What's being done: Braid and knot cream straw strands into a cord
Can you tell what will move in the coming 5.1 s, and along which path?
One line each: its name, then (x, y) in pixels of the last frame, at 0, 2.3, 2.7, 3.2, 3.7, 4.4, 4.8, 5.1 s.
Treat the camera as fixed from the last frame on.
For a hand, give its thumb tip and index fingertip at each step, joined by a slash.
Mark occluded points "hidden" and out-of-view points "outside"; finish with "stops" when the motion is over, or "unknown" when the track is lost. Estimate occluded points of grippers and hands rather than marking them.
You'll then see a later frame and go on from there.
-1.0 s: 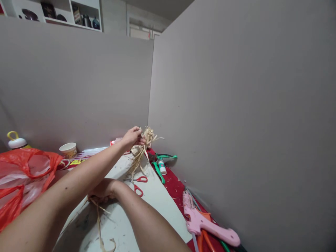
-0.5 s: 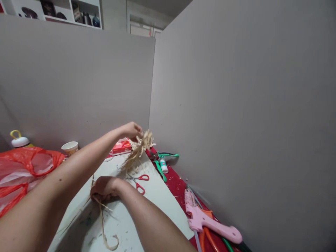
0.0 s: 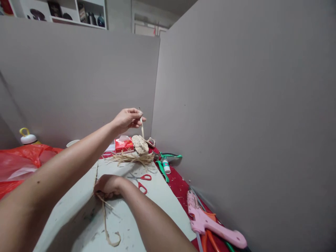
braided straw cord: hidden (95, 197) (96, 194) (96, 191) (91, 189) (92, 190) stops
single straw strand: (142, 128) hidden (88, 199) (85, 195) (79, 218) (79, 217) (80, 219) (71, 220)
left hand: (142, 114)/(141, 116) (84, 237)/(89, 245) (92, 200)/(94, 208) (89, 186)/(85, 191) (90, 187)/(85, 191) (93, 191)/(91, 191) (95, 192)/(90, 193) (95, 193)/(97, 193)

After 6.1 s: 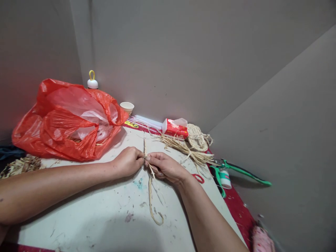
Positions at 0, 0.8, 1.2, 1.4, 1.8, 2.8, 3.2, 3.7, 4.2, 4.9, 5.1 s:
single straw strand: (130, 175) (126, 165) (129, 165) (125, 173) (127, 172) (124, 180) (132, 186) (115, 174) (120, 166) hidden hidden
left hand: (142, 161)/(144, 168) (146, 154)/(142, 157) (142, 154)/(142, 153) (146, 163)/(143, 162) (150, 165)/(146, 160) (147, 161)/(146, 160) (143, 161)/(142, 166) (148, 160)/(147, 161) (145, 161)/(145, 160) stops
right hand: (145, 157)/(148, 164) (148, 160)/(149, 165) (148, 160)/(148, 166) (149, 160)/(150, 165) (149, 161)/(152, 165) (148, 159)/(151, 165) (147, 161)/(149, 166) (147, 160)/(149, 166) (143, 162)/(146, 168) (148, 164)/(150, 171) (150, 163)/(151, 168)

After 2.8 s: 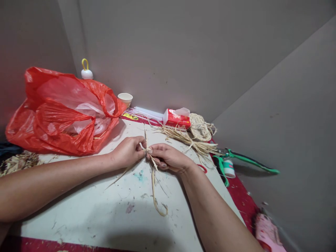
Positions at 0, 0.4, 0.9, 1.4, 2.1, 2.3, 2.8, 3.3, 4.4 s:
braided straw cord: (148, 151) (147, 151) (147, 151) (145, 152) (145, 152) (144, 153) (141, 155) (137, 151) (142, 151)
single straw strand: (123, 173) (132, 178) (114, 167) (119, 160) hidden hidden hidden hidden hidden
left hand: (146, 153)/(146, 152) (142, 154)/(141, 158) (148, 152)/(147, 153) (145, 153)/(144, 152) (145, 152)/(144, 153) (144, 152)/(143, 154) (143, 153)/(139, 153) (139, 151)/(136, 152) (144, 147)/(141, 150)
right hand: (147, 151)/(150, 157) (146, 153)/(149, 158) (146, 152)/(149, 158) (142, 155)/(145, 160) (147, 156)/(150, 163) (150, 155)/(151, 160) (140, 161)/(139, 166) (145, 150)/(147, 161) (143, 150)/(147, 156)

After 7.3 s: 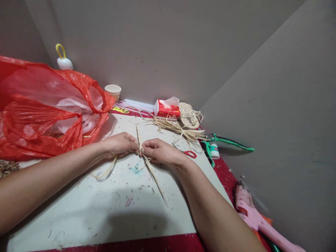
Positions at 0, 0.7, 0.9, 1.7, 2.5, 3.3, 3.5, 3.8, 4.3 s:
right hand: (139, 150)/(141, 157) (144, 152)/(150, 157) (144, 152)/(148, 158) (141, 154)/(141, 161) (152, 139)/(149, 144) (140, 151)/(140, 153) (140, 147)/(143, 155) (138, 151)/(142, 157) (138, 148)/(143, 154)

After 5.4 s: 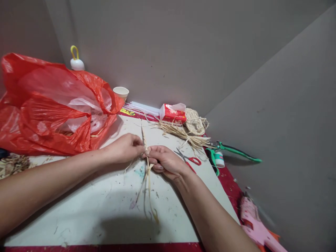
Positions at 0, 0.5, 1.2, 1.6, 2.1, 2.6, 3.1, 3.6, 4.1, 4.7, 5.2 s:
left hand: (144, 148)/(144, 152) (141, 152)/(142, 159) (147, 153)/(142, 156) (144, 154)/(140, 156) (145, 154)/(140, 156) (147, 152)/(140, 154) (148, 154)/(141, 155) (143, 157)/(142, 159) (141, 162)/(145, 159) (140, 157)/(140, 160) (145, 156)/(144, 163)
right hand: (144, 154)/(146, 157) (143, 153)/(146, 158) (145, 155)/(149, 162) (149, 155)/(152, 164) (144, 164)/(141, 171) (149, 163)/(157, 176) (144, 150)/(149, 162) (145, 153)/(151, 161) (143, 156)/(150, 164) (144, 155)/(146, 161) (144, 158)/(147, 163)

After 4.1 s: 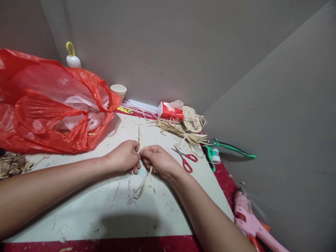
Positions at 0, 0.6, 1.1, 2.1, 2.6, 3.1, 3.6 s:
left hand: (138, 160)/(142, 157) (137, 155)/(138, 158) (142, 154)/(141, 160) (143, 153)/(141, 158) (146, 150)/(141, 154) (145, 150)/(138, 156) (144, 148)/(139, 155)
right hand: (140, 154)/(147, 161) (141, 153)/(143, 158) (141, 155)/(144, 160) (146, 154)/(147, 162) (141, 157)/(139, 159) (131, 184)/(130, 178) (212, 136)/(211, 139)

